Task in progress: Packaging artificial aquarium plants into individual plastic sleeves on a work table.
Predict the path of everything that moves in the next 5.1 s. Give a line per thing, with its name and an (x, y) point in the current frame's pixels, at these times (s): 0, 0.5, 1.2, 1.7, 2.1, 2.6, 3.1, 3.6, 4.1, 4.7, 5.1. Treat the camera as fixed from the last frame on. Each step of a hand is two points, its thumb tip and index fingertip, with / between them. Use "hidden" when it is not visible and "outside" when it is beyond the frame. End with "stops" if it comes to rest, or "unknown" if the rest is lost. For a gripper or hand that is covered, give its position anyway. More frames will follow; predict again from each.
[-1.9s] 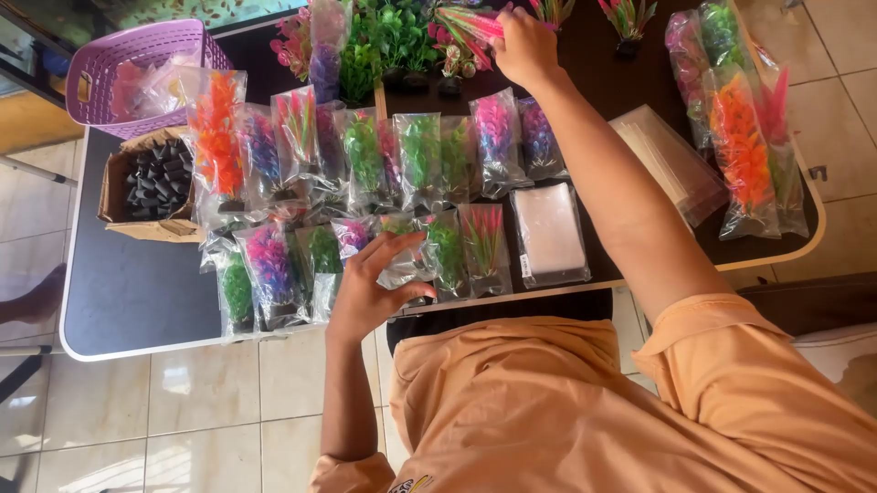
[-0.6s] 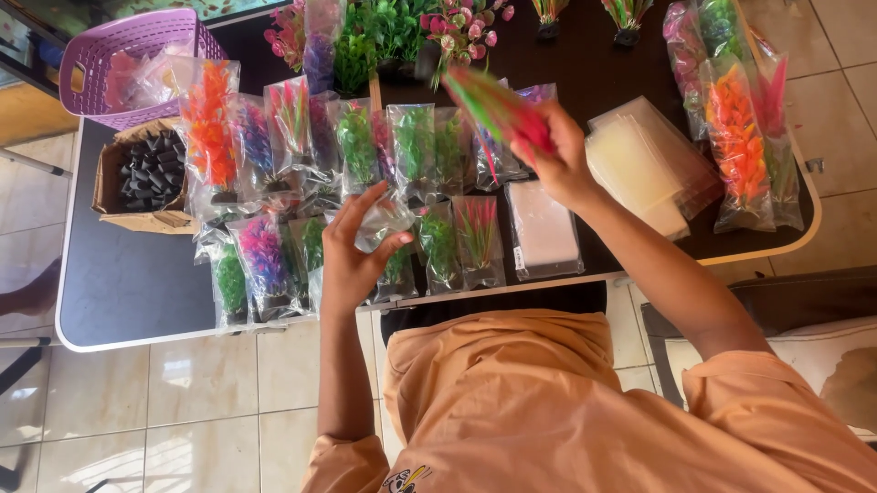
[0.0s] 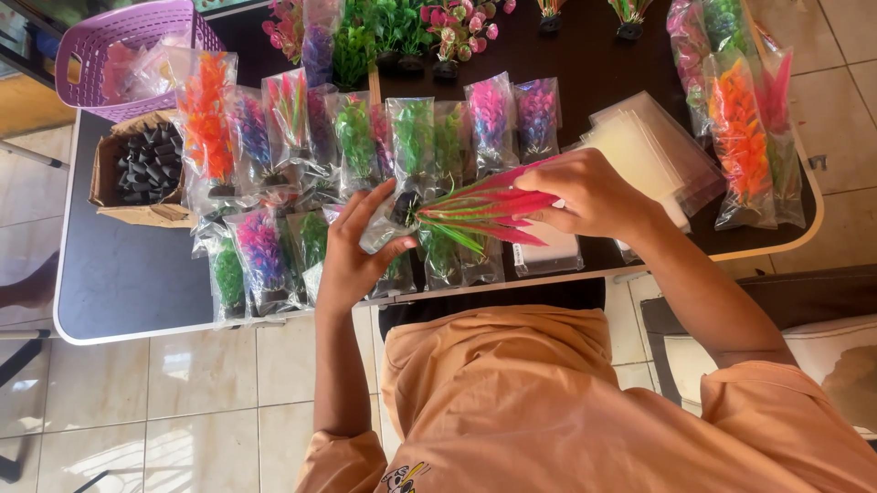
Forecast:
pink and green spiky artificial plant: (480, 208) (476, 219) (473, 220) (467, 221) (473, 221) (463, 233) (452, 218) (439, 229) (428, 228) (422, 224) (416, 229)
clear plastic sleeve: (380, 233) (387, 240) (391, 247) (383, 254) (387, 249) (387, 252) (388, 248) (392, 248) (401, 239) (406, 232) (409, 233)
left hand: (420, 242)/(394, 183) (426, 253)/(413, 199) (437, 253)/(431, 209) (439, 253)/(433, 211) (450, 249)/(436, 194) (469, 254)/(449, 223) (448, 245)/(425, 221) (455, 245)/(439, 219) (451, 242)/(435, 218) stops
right hand: (517, 213)/(516, 194) (516, 209)/(518, 201) (519, 180)/(515, 190) (516, 247)/(469, 165) (487, 218)/(475, 209) (488, 212)/(462, 216) (489, 211)/(476, 193) (468, 232)/(450, 210) (473, 210)/(462, 207) (462, 206)/(453, 201) (445, 230)/(429, 211)

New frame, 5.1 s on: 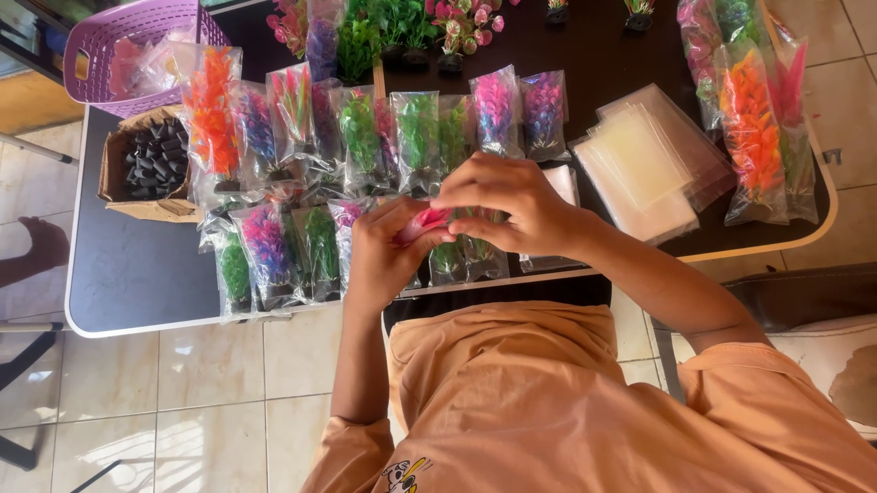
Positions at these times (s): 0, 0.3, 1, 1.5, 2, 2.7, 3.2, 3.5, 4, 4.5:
pink and green spiky artificial plant: (418, 225) (391, 219) (499, 140) (505, 139) (510, 174) (508, 199) (429, 187) (510, 134) (701, 59) (545, 52)
clear plastic sleeve: (411, 229) (393, 227) (495, 144) (504, 141) (510, 174) (508, 202) (422, 178) (506, 127) (701, 59) (545, 52)
left hand: (456, 234)/(441, 218) (408, 235)/(421, 206) (487, 268)/(433, 171) (481, 243)/(472, 215) (510, 251)/(500, 214) (523, 261)/(507, 207) (495, 228)/(467, 173) (524, 247)/(489, 176) (519, 261)/(508, 207) (511, 264)/(506, 214)
right hand: (448, 227)/(431, 207) (451, 247)/(426, 179) (453, 215)/(457, 152) (474, 194)/(468, 124) (468, 228)/(468, 143) (465, 247)/(460, 166) (485, 252)/(487, 180) (538, 216)/(550, 157) (717, 91)/(717, 51) (559, 101)/(559, 65)

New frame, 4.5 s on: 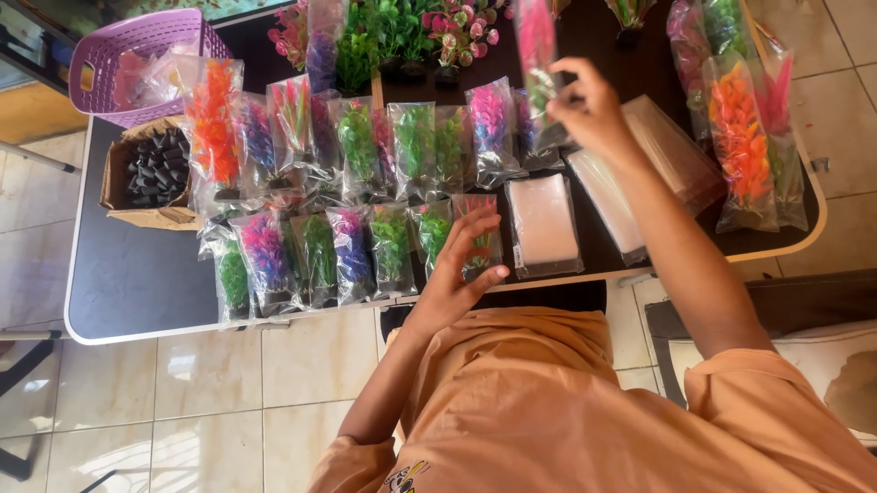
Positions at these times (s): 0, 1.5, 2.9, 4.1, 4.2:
pink and green spiky artificial plant: (539, 62) (382, 181) stops
clear plastic sleeve: (539, 62) (382, 178) stops
clear plastic sleeve: hidden hidden (720, 137) (373, 243) (385, 241)
left hand: (506, 268)/(501, 220) (404, 233)/(369, 195) (545, 294)/(510, 214) (375, 250)/(377, 259) (390, 247)/(389, 256)
right hand: (553, 109)/(552, 74) (549, 213)/(541, 173) (677, 172)/(710, 150) (493, 269)/(504, 209) (483, 280)/(491, 211)

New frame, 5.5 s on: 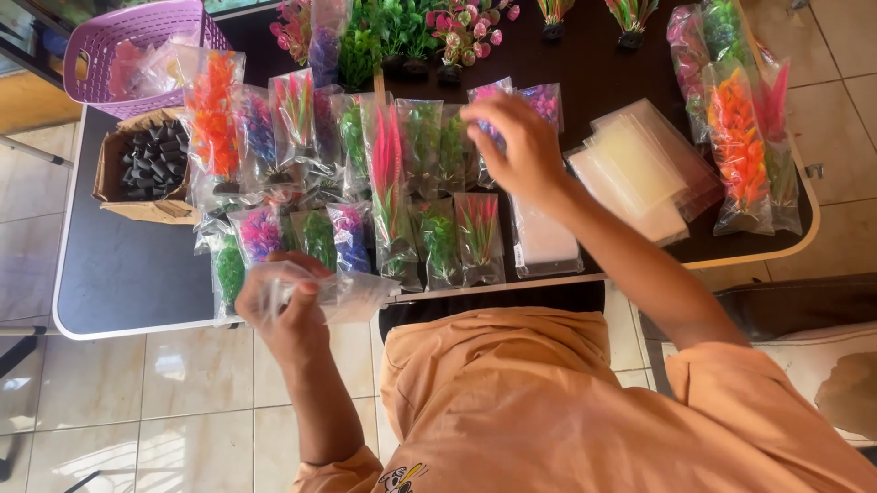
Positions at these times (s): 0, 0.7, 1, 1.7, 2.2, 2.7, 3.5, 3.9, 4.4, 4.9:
clear plastic sleeve: (326, 294) (283, 307) (274, 304) (391, 288) (515, 250) (443, 222) (453, 216) stops
green leafy artificial plant: (397, 27) (397, 27) (390, 11) (439, 59) (550, 169) (571, 189) (575, 191) (540, 189) (541, 178) (534, 184)
left hand: (316, 277)/(312, 280) (260, 293)/(266, 298) (251, 290)/(259, 297) (416, 283)/(407, 274) (542, 242)/(530, 236) (459, 198)/(458, 186) (459, 190)/(456, 195) (465, 195)/(463, 190) (491, 212)/(473, 184) (487, 210)/(471, 184)
right hand: (472, 125)/(463, 117) (416, 74)/(385, 55) (416, 66)/(397, 58) unknown

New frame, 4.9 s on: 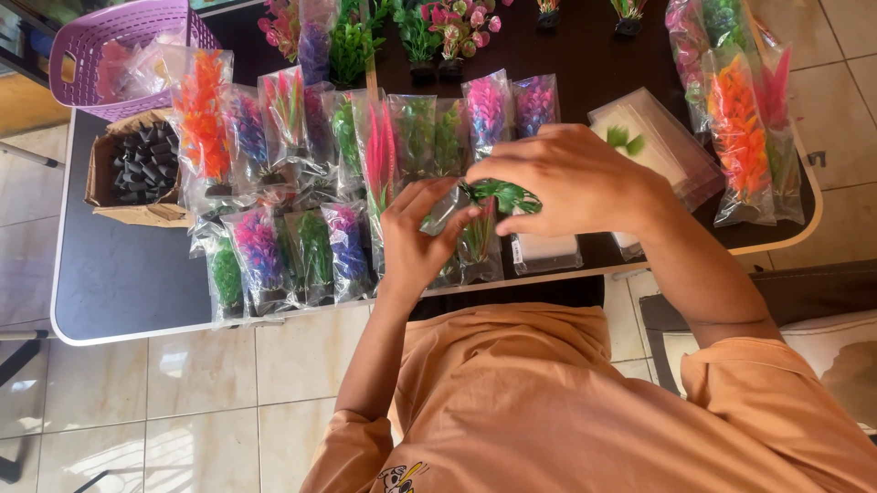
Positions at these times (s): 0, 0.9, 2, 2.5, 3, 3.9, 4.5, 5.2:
green leafy artificial plant: (521, 192) (508, 190) (507, 182) (507, 183) (504, 193) stops
left hand: (481, 208)/(464, 183) (476, 206)/(464, 184) (479, 223)/(467, 183) (467, 216)/(468, 178) (475, 222)/(469, 181) (463, 211)/(447, 174) (472, 216)/(455, 183) (456, 211)/(459, 207)
right hand: (497, 221)/(480, 182) (501, 208)/(474, 179) (474, 190)/(481, 190) (475, 185)/(486, 179) (477, 207)/(475, 198) (485, 195)/(476, 183) (486, 196)/(479, 182) (483, 202)/(474, 188)

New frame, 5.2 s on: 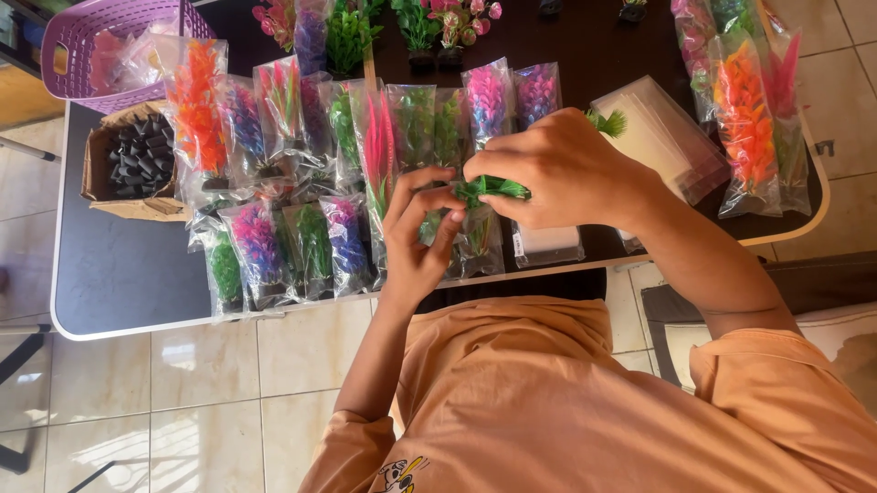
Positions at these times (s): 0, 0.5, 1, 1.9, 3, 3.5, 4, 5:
green leafy artificial plant: (504, 186) (502, 193) (494, 192) (497, 190) (492, 198) (489, 202) stops
left hand: (457, 205)/(460, 201) (485, 237)/(475, 197) (481, 216)/(465, 183) (457, 228)/(457, 187) (449, 207)/(438, 170) (474, 219)/(452, 177) (476, 245)/(456, 184) (474, 244)/(438, 185)
right hand: (484, 196)/(474, 181) (482, 197)/(478, 194) (477, 196)/(478, 214) (497, 168)/(493, 209) (480, 199)/(467, 201) (480, 187)/(469, 211) (477, 191)/(472, 218) (472, 197)/(463, 218)

